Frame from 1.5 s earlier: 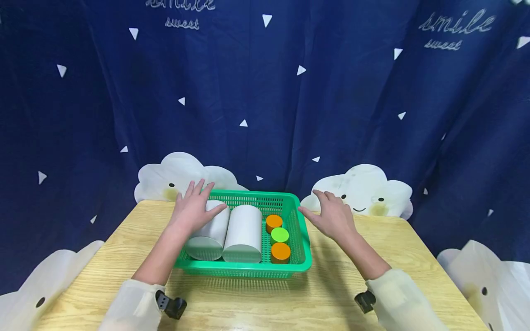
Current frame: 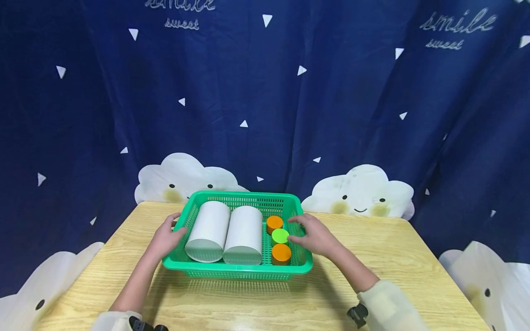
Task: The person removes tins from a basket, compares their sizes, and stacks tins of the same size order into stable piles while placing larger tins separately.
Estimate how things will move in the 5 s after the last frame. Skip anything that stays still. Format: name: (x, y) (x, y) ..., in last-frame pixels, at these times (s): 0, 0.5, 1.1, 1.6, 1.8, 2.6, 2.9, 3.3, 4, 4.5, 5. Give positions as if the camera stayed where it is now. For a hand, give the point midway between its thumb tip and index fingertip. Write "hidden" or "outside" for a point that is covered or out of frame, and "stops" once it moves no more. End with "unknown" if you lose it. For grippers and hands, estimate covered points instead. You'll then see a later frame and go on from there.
small orange round tin: (282, 255) (282, 255) (282, 255) (278, 254) (276, 254) (272, 255) (272, 255) (272, 254) (274, 243) (281, 234) (290, 224)
right hand: (290, 230) (279, 242) (276, 253) (278, 257) (274, 257) (269, 257) (269, 257) (269, 255) (271, 247) (279, 234) (288, 226)

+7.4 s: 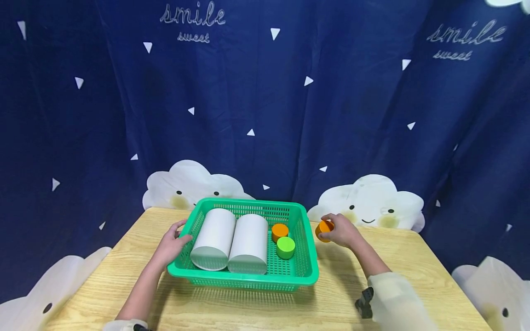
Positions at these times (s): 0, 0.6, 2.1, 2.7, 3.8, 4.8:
small orange round tin: (325, 231) (321, 235) (316, 241) stops
right hand: (323, 228) (319, 233) (317, 238) (316, 237) (320, 219) (296, 216)

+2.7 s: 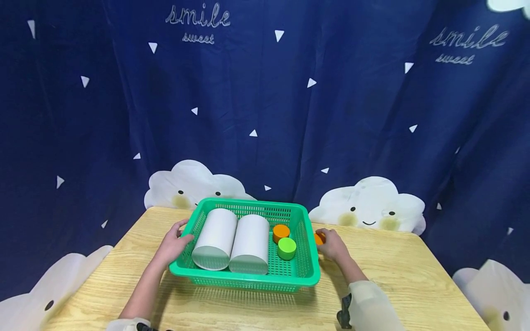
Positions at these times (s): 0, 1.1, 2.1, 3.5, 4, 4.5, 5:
right hand: (318, 239) (321, 220) (298, 217) (280, 231) (276, 238) (275, 247) (276, 252)

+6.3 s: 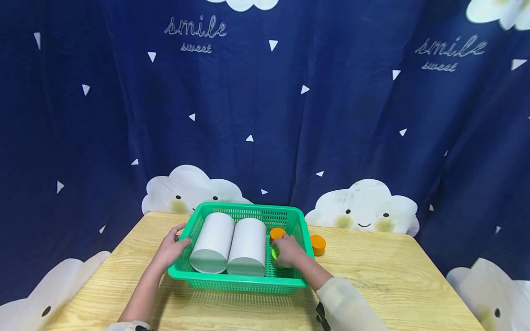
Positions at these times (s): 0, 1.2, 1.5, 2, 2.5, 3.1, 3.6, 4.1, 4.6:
small lime green round tin: (277, 253) (275, 241) (277, 237) (284, 229) (292, 222) (306, 219) (315, 221) (320, 225) (322, 227)
right hand: (276, 255) (273, 241) (275, 235) (281, 228) (288, 220) (303, 216) (313, 217) (317, 220) (321, 223)

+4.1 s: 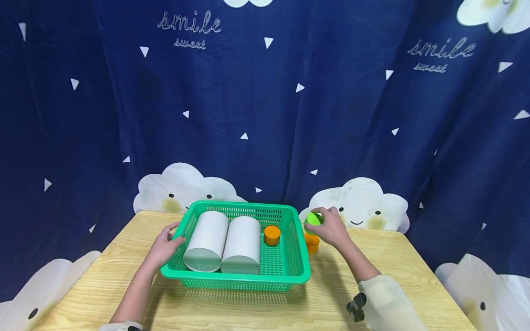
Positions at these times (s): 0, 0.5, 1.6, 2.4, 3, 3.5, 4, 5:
small lime green round tin: (314, 222) (317, 225) (313, 231) (309, 233) (311, 234) (311, 234) (311, 233) hidden
right hand: (312, 218) (316, 221) (312, 229) (309, 230) (310, 231) (310, 231) (313, 226) (291, 213)

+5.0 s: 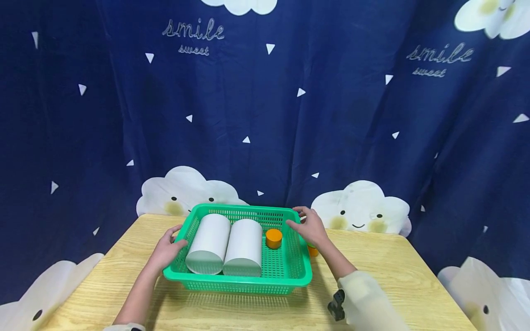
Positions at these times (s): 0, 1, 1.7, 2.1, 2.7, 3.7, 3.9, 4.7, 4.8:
small orange round tin: (273, 238) (273, 238) (272, 236) (272, 237) (271, 240) (271, 246) stops
right hand: (292, 215) (271, 227) (268, 235) (267, 238) (267, 243) (270, 247) stops

